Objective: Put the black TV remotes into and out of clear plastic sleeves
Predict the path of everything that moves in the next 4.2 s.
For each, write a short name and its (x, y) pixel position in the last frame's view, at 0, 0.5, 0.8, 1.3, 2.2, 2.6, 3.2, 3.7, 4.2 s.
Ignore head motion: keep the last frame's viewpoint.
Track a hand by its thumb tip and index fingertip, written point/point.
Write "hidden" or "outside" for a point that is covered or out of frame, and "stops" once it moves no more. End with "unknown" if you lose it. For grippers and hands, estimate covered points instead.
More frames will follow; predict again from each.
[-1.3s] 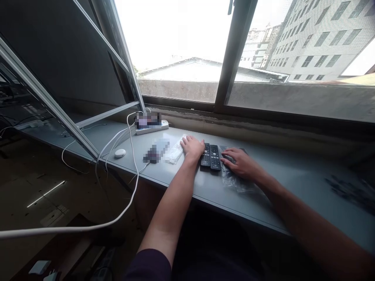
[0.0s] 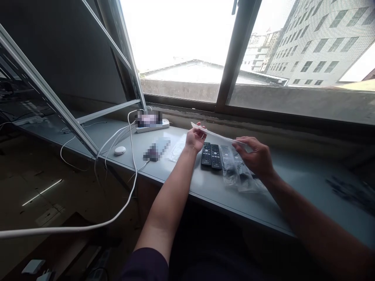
left hand: (200, 128)/(202, 121) (224, 130)/(229, 134) (222, 132)/(223, 132) (221, 130)/(221, 132) (202, 121)/(208, 125) (205, 122)/(211, 123) (205, 124)/(214, 124) (207, 122)/(214, 123) (210, 125)/(213, 122)
right hand: (234, 144)/(232, 143) (236, 147)/(226, 137) (234, 146)/(230, 132) (231, 148)/(226, 135) (225, 152)/(222, 142) (223, 155)/(221, 141) stops

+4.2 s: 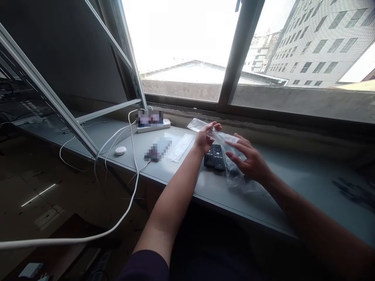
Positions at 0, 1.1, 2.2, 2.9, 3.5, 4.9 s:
clear plastic sleeve: (212, 132) (204, 129) stops
black TV remote: (219, 158) (220, 158) (218, 157) (219, 160) (225, 155) (246, 140)
left hand: (212, 124)/(215, 122) (206, 124)/(207, 121) stops
right hand: (226, 154)/(222, 142) (224, 158)/(222, 156) (223, 158)/(221, 152) (216, 163)/(215, 160) (222, 153)/(220, 156) (248, 136)/(236, 138)

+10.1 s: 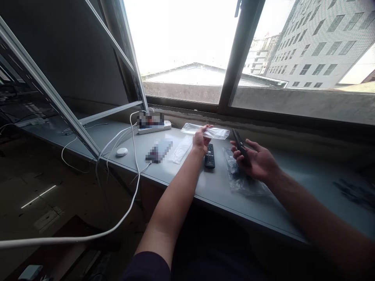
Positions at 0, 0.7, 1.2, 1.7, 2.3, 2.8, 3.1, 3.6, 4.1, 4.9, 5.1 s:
clear plastic sleeve: (206, 131) (206, 131) (206, 131) (204, 131) (204, 132) (204, 131) (204, 131) (204, 132) (201, 132) (199, 123) (194, 127)
black TV remote: (242, 148) (243, 147) (246, 148) (242, 151) (238, 151) (239, 142) (235, 159) (239, 151) (234, 148) (231, 144) (226, 140)
left hand: (207, 127)/(209, 124) (207, 127)/(208, 124) (207, 127)/(208, 124) (204, 126)/(207, 125) (207, 126)/(205, 124) (207, 126)/(206, 124) (208, 127)/(207, 125) (208, 127)/(208, 125) (202, 127)/(202, 126) (220, 126)/(218, 128) (211, 123)/(209, 126)
right hand: (244, 142)/(234, 141) (246, 142)/(236, 139) (246, 139)/(235, 139) (244, 143)/(232, 140) (237, 146)/(233, 143) (231, 148)/(235, 148) (227, 159)/(232, 158) (228, 156)/(233, 157) (233, 145)/(233, 150) (233, 144)/(233, 145) (233, 144)/(234, 146)

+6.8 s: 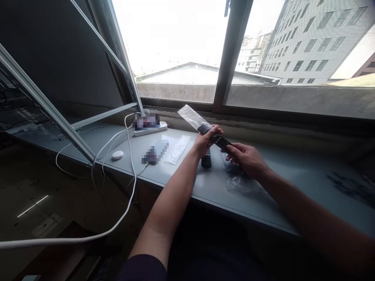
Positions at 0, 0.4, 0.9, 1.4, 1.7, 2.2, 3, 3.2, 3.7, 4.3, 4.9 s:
clear plastic sleeve: (197, 122) (196, 121) (207, 121) (203, 127) (205, 127) (207, 131) (215, 132) (215, 132) (208, 130) (202, 131) (201, 132)
black TV remote: (217, 139) (215, 139) (217, 137) (222, 135) (226, 135) (222, 137) (227, 135) (226, 136) (219, 133) (210, 134) (204, 134)
left hand: (219, 126)/(218, 126) (211, 122)/(212, 123) (229, 130)/(226, 132) (214, 126)/(213, 129) (213, 127)/(210, 128) (218, 132)/(217, 135) (222, 138)/(218, 142) (222, 138)/(219, 142) (214, 129)/(212, 131) (216, 132)/(215, 131) (219, 135)/(221, 135)
right hand: (225, 144)/(224, 148) (222, 148)/(222, 150) (223, 145)/(222, 147) (234, 136)/(234, 138) (241, 135)/(241, 139) (239, 140)/(238, 139) (245, 138)/(244, 140) (245, 138)/(244, 139) (241, 140)/(239, 137) (229, 150)/(227, 137) (224, 156)/(222, 137)

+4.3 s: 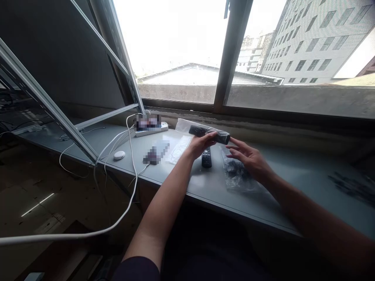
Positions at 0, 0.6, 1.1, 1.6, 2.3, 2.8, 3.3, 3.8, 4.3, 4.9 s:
clear plastic sleeve: (203, 131) (202, 132) (205, 133) (200, 133) (218, 132) (216, 136) (219, 143) (224, 158) (218, 164) (215, 164)
black TV remote: (210, 134) (205, 134) (200, 133) (194, 132) (214, 134) (214, 137) (219, 144) (224, 158) (218, 160) (215, 160)
left hand: (216, 133)/(216, 132) (219, 136)/(221, 135) (227, 141)/(228, 143) (220, 136)/(223, 137) (211, 126)/(215, 130) (204, 128)/(202, 131) (223, 135)/(218, 133) (213, 132)/(208, 129) (211, 137)/(208, 135) (208, 140)/(206, 138)
right hand: (228, 150)/(227, 137) (223, 157)/(222, 137) (219, 160)/(214, 145) (226, 158)/(222, 141) (235, 147)/(231, 132) (247, 146)/(238, 139) (225, 157)/(223, 142) (226, 152)/(221, 154) (218, 168)/(214, 164) (215, 176)/(207, 168)

